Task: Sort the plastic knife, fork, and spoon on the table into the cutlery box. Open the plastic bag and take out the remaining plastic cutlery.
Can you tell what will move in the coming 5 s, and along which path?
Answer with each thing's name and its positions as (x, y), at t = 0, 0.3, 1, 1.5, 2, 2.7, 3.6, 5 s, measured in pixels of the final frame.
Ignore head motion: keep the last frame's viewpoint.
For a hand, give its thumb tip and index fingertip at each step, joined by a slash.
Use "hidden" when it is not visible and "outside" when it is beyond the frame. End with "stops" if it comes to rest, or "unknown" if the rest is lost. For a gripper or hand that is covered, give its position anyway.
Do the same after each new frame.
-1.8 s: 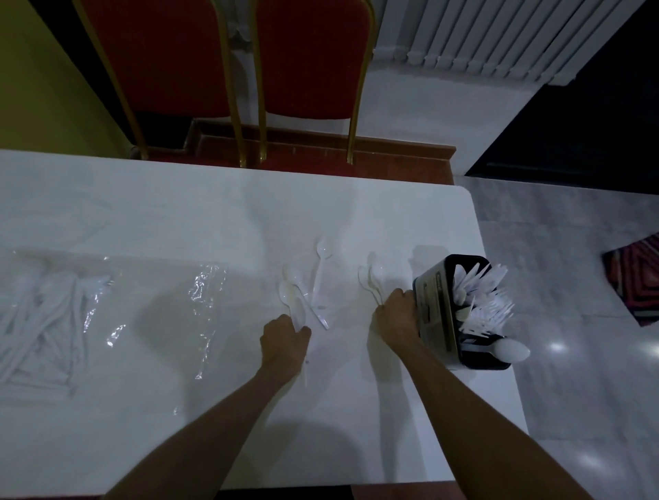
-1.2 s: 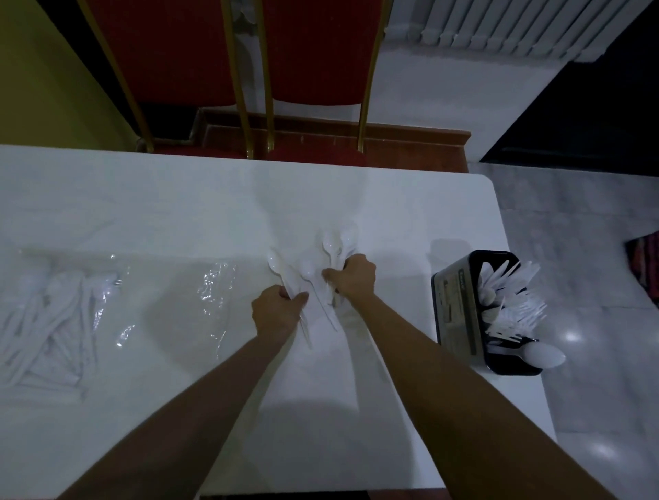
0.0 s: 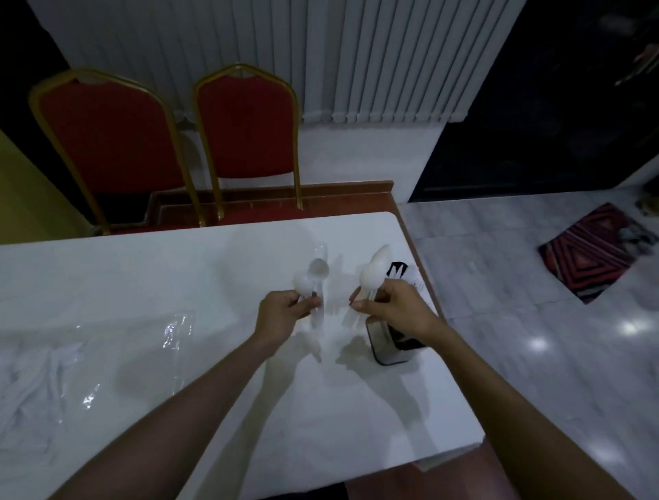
clear plastic bag: (82, 387) (82, 387) (82, 387) (82, 387) (82, 387) (82, 387) (82, 387) (54, 411)
small bunch of plastic spoons: (312, 287) (385, 289) (402, 297) (401, 300) (407, 299) (386, 284) (425, 323) (407, 342)
bunch of white plastic spoons: (372, 278) (436, 293) (425, 324) (425, 333) stops
left hand: (320, 300)/(306, 318) (394, 302)/(377, 315) (411, 307)/(399, 318) (408, 311)/(405, 308) (413, 311)/(403, 317) (386, 298)/(390, 299) (376, 325)/(378, 316) (145, 393)/(153, 389)
right hand: (356, 304)/(353, 301) (421, 317)/(419, 315) (423, 323)/(420, 301) (418, 322)/(424, 321) (413, 301)/(416, 297) (428, 324)/(435, 322) (419, 316)/(419, 293) (168, 365)/(181, 377)

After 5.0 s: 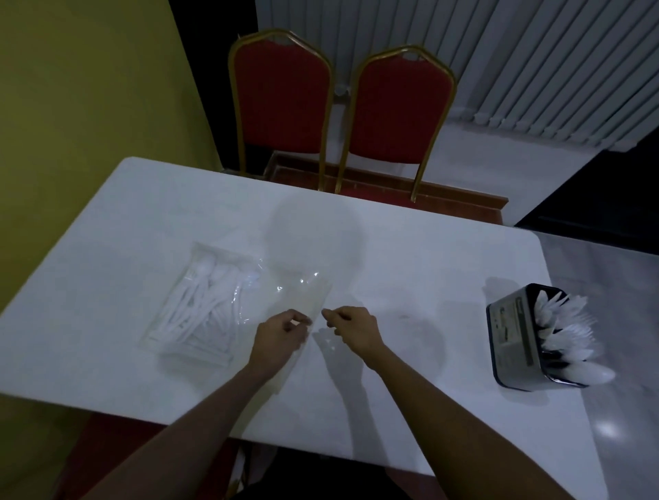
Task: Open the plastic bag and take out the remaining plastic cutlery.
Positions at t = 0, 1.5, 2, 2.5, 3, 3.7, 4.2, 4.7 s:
clear plastic bag: (239, 314) (247, 327) (244, 328) (243, 330) stops
left hand: (303, 327)/(310, 326) (317, 319)/(323, 322) (319, 313)/(319, 320) (318, 321)/(319, 325) (319, 323)/(319, 328) (314, 334)/(320, 338) (313, 332)/(317, 335) (308, 320)/(302, 332)
right hand: (325, 310)/(327, 324) (331, 321)/(330, 312) (325, 319)/(326, 310) (325, 327)/(327, 315) (324, 328)/(328, 321) (326, 339)/(326, 340) (335, 338)/(334, 343) (345, 342)/(328, 332)

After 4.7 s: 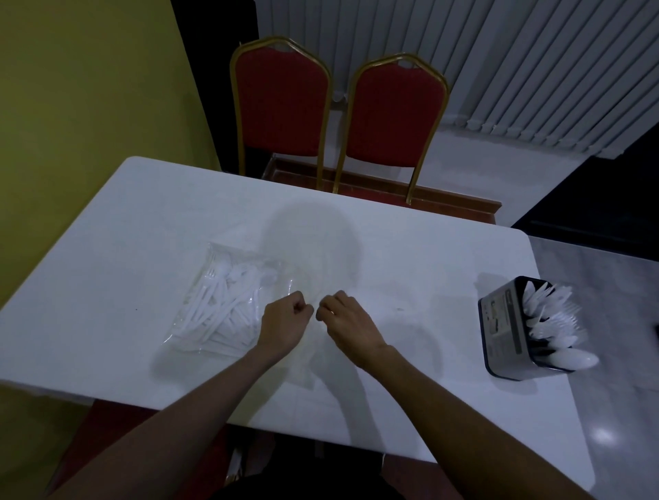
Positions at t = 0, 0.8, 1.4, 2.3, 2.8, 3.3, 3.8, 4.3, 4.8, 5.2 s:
clear plastic bag: (247, 313) (263, 309) (278, 324) (287, 314) (307, 300) (312, 291) (301, 306) (285, 324) (289, 326) (281, 325)
pile of mixed plastic cutlery: (224, 305) (224, 305) (224, 305) (263, 293) (297, 273) (309, 285) (323, 316) (334, 326) (349, 325) (363, 320)
left hand: (306, 308)/(300, 319) (288, 289)/(308, 287) (315, 278)/(320, 271) (240, 268)/(231, 275) (278, 244)/(281, 250) (286, 241)/(281, 239) (273, 269)/(279, 253) (244, 286)/(245, 273) (242, 287)/(243, 274) (238, 285)/(238, 275)
right hand: (342, 331)/(325, 321) (321, 319)/(345, 265) (330, 308)/(329, 297) (315, 304)/(321, 317) (328, 305)/(320, 312) (331, 297)/(322, 306) (332, 312)/(331, 328) (397, 327)/(401, 330) (402, 332)/(412, 315) (341, 332)/(350, 322)

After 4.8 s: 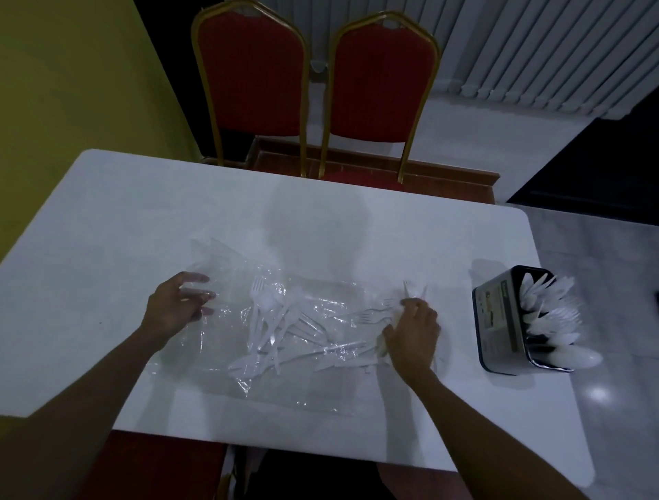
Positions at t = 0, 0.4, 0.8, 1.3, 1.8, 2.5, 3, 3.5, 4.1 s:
clear plastic bag: (268, 332) (257, 329) (249, 325) (251, 321) (250, 319) (241, 301) (247, 291) (241, 298) (193, 298)
pile of mixed plastic cutlery: (329, 332) (342, 329) (366, 326) (371, 321) (404, 321) (408, 320) (408, 320) (402, 325) (398, 325)
left hand: (208, 297)/(209, 282) (204, 294)/(204, 283) (204, 297)/(204, 285) (200, 290)/(199, 279) (185, 287)/(187, 275) (194, 270)/(189, 265) (209, 249)/(209, 243) (182, 264)/(181, 258) (157, 288)/(105, 253)
right hand: (389, 332)/(400, 312) (321, 338)/(331, 326) (271, 356)/(303, 302) (337, 333)/(327, 318) (393, 348)/(401, 318) (343, 319)/(334, 318) (307, 327)/(341, 319) (333, 315)/(338, 304) (352, 343)/(363, 348)

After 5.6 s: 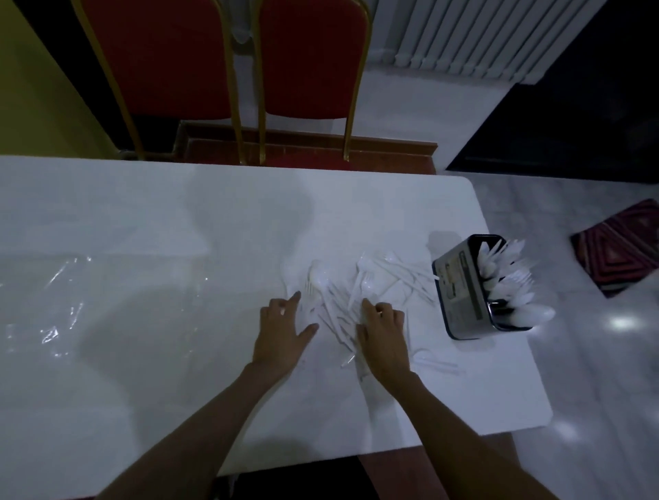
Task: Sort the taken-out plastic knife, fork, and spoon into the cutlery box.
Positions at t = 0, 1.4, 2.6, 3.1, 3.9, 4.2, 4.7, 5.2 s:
pile of mixed plastic cutlery: (360, 304) (350, 316) (348, 305) stops
bunch of white plastic knives: hidden (408, 309) (386, 286) (377, 304) (412, 298) (413, 277) (609, 207) (539, 219)
small bunch of white plastic knives: hidden hidden (340, 317) (338, 326) (332, 307) (354, 275) (450, 207) (484, 200)
left hand: (315, 320)/(295, 290) (310, 327)/(295, 313) (360, 330)/(349, 342) (346, 316)/(339, 324) (349, 313)/(338, 310) (367, 293)/(355, 295) (472, 224)/(468, 220) (508, 217)/(504, 217)
right hand: (360, 324)/(364, 304) (406, 311)/(417, 308) (389, 315)/(397, 311) (365, 340)/(383, 327) (409, 338)/(420, 333) (395, 309)/(400, 308) (557, 224)/(552, 232) (514, 249)/(523, 257)

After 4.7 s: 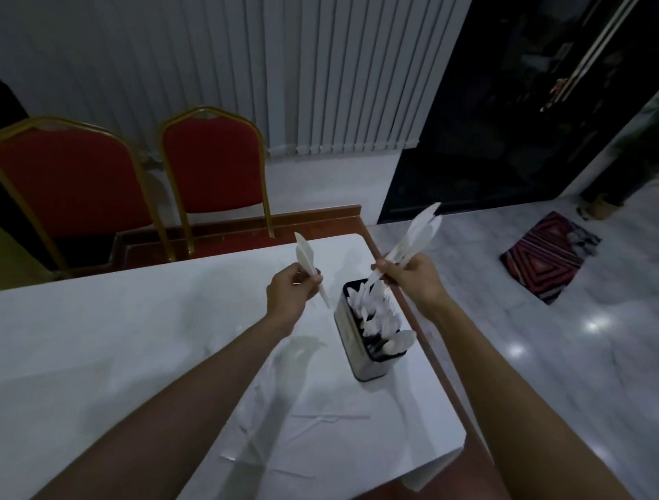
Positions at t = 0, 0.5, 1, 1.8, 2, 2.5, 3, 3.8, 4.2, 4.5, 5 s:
bunch of white plastic knives: (410, 242) (388, 260) (381, 272) (378, 272) (375, 277) (376, 278) (390, 267) (373, 295) stops
small bunch of white plastic knives: (310, 266) (340, 254) (356, 275) (359, 290) (358, 295) (362, 295) stops
left hand: (320, 277)/(317, 274) (351, 265)/(349, 265) (361, 285)/(362, 287) (361, 295)/(362, 298) (358, 302)/(357, 307) (362, 291)/(364, 275) (367, 275)/(365, 258) (337, 286)/(337, 280) (284, 385)/(283, 380) (290, 489)/(290, 466) (261, 435)/(263, 443)
right hand: (378, 263)/(380, 269) (372, 288)/(383, 292) (374, 289)/(382, 300) (375, 282)/(385, 290) (373, 292)/(379, 296) (380, 281)/(389, 290) (388, 269)/(384, 270) (376, 266)/(380, 252) (310, 381)/(312, 373) (320, 430)/(320, 404) (311, 379)/(301, 373)

